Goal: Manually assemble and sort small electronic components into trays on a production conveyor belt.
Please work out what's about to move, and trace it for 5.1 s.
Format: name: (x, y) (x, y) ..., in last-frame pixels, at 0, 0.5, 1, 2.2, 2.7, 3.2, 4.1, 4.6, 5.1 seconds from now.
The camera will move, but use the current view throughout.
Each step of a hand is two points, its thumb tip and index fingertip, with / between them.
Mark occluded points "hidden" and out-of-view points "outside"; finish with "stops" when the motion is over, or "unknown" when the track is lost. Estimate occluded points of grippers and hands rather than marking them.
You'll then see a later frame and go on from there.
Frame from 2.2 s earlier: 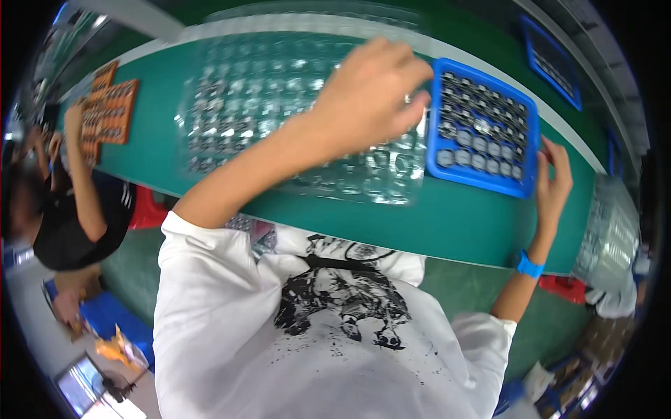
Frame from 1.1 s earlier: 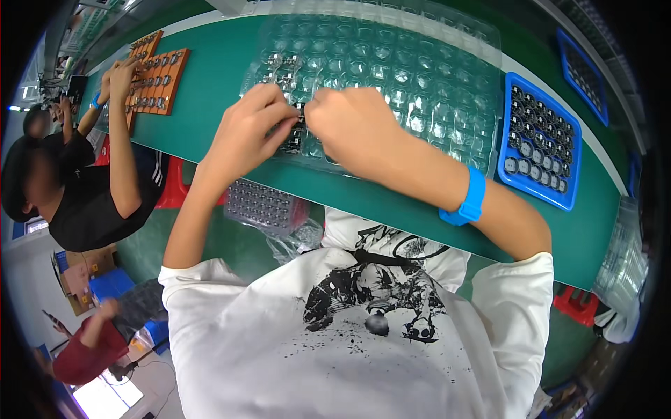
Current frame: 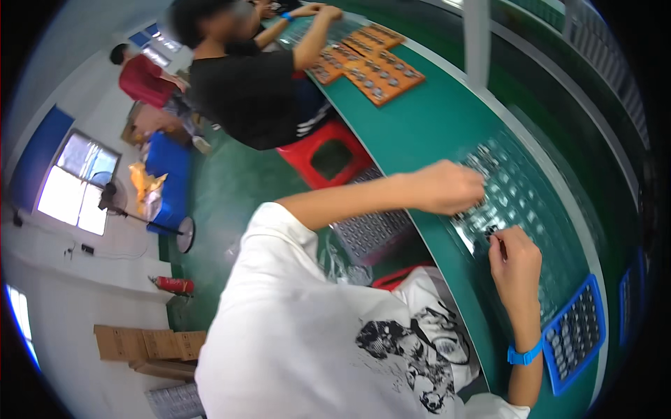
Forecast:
small round circuit board: (491, 233) (523, 341) (564, 332) hidden hidden hidden (559, 330) stops
small round circuit board: hidden (530, 269) (542, 333) hidden hidden hidden hidden hidden hidden
left hand: (467, 205)/(469, 198) (520, 264)/(527, 265) (535, 330)/(538, 329) (537, 324)/(538, 320) (537, 324)/(537, 318) unknown
right hand: (494, 238)/(496, 235) (518, 353)/(523, 348) (560, 342)/(564, 339) (556, 328)/(559, 324) (557, 327)/(560, 325) (554, 328)/(557, 322) (556, 338)/(560, 335) (556, 337)/(559, 335) (559, 340)/(565, 336)

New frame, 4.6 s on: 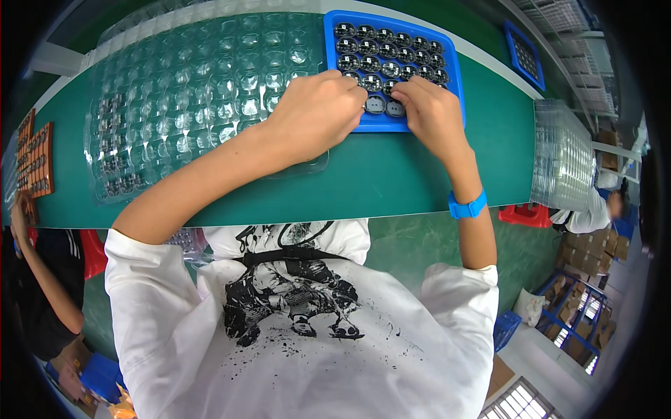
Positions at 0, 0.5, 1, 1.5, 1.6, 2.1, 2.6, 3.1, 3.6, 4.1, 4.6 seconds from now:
small round circuit board: hidden hidden hidden hidden hidden hidden hidden hidden (330, 93) (282, 107) hidden
left hand: (352, 113)/(346, 109) (343, 111)/(347, 106) (342, 107)/(336, 102) (336, 116)/(344, 109) (337, 116)/(343, 110) (345, 110)/(347, 102) (345, 112)/(356, 101) (337, 109)/(344, 102) (334, 71)/(334, 78) (319, 72)/(311, 83) (342, 111)/(348, 104)
right hand: (399, 96)/(398, 91) (405, 95)/(406, 86) (406, 99)/(410, 91) (348, 128)/(358, 103) (347, 128)/(358, 104) (348, 122)/(359, 100) (349, 120)/(356, 94) stops

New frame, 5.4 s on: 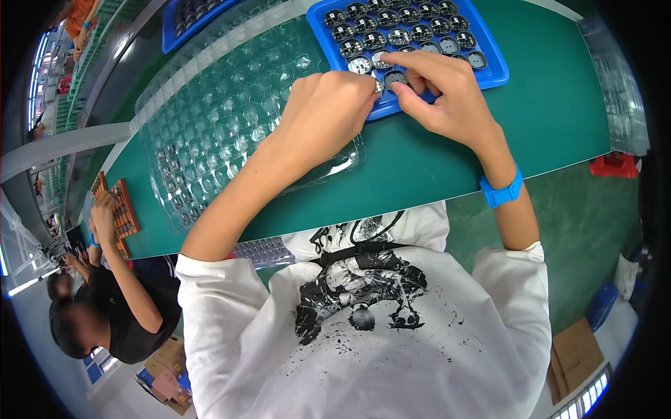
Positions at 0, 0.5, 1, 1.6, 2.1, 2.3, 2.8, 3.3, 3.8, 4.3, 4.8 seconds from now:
small round circuit board: hidden hidden (326, 152) (375, 150) (436, 53) (435, 54) (435, 54) (437, 54) hidden hidden hidden
left hand: (372, 100)/(360, 99) (347, 82)/(344, 92) (287, 94)/(325, 81) (377, 162)/(373, 115) (332, 135)/(320, 93) (335, 135)/(322, 98) (335, 135)/(324, 103) (334, 131)/(324, 101) (415, 97)/(424, 73) (429, 90)/(423, 71) (438, 92)/(428, 76)
right hand: (398, 89)/(381, 58) (359, 145)/(360, 127) (342, 163)/(338, 153) (394, 155)/(387, 144) (454, 59)/(448, 53) (454, 58)/(449, 53) (452, 59)/(444, 54) (454, 54)/(444, 51) (447, 55)/(438, 48) (447, 58)/(443, 54) (459, 59)/(449, 54)

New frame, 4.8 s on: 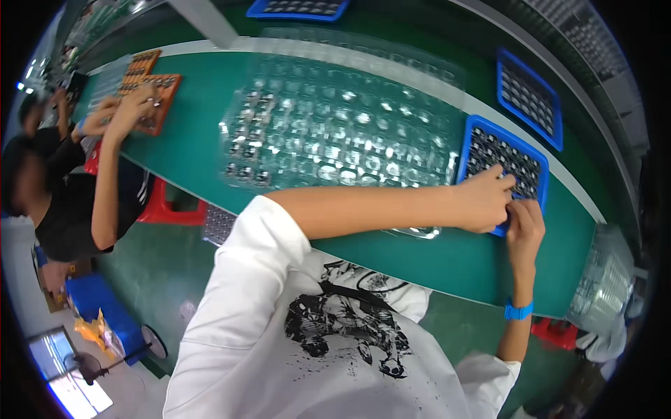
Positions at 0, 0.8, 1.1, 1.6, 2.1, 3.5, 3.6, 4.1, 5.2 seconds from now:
blue tray of gray round housings: (529, 96) (516, 87) (512, 86) (552, 122) (570, 221) (572, 236) stops
left hand: (486, 221)/(488, 206) (485, 220)/(490, 206) (478, 220)/(489, 205) (474, 208)/(491, 200) (483, 213)/(490, 200) (250, 104)/(252, 95) (251, 103)/(252, 95) (241, 125)/(243, 117) (244, 115)/(245, 109)
right hand: (513, 209)/(511, 203) (553, 126)/(554, 134) (541, 116)/(542, 122) (568, 165)/(567, 170) (573, 265)/(570, 267) (271, 99)/(283, 92) (272, 97)/(284, 90) (266, 122)/(264, 119) (289, 114)/(290, 111)

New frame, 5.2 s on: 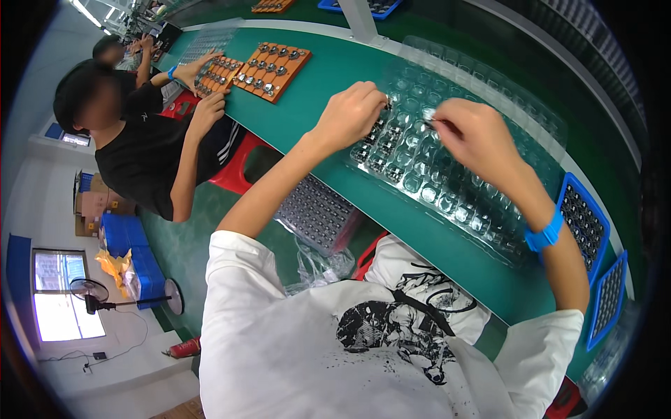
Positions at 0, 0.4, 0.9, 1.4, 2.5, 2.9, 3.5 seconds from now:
small round circuit board: (430, 118) (610, 232) (589, 267) (584, 259) stops
small round circuit board: (386, 103) (479, 152) hidden hidden hidden hidden hidden
left hand: (380, 108)/(383, 102) (467, 154)/(475, 149) (551, 251)/(558, 252) (550, 243)/(554, 244) (551, 249)/(553, 245) stops
right hand: (438, 122)/(440, 120) (611, 247)/(613, 240) (589, 281)/(592, 272) (582, 266)/(585, 260) (584, 271)/(587, 262) stops

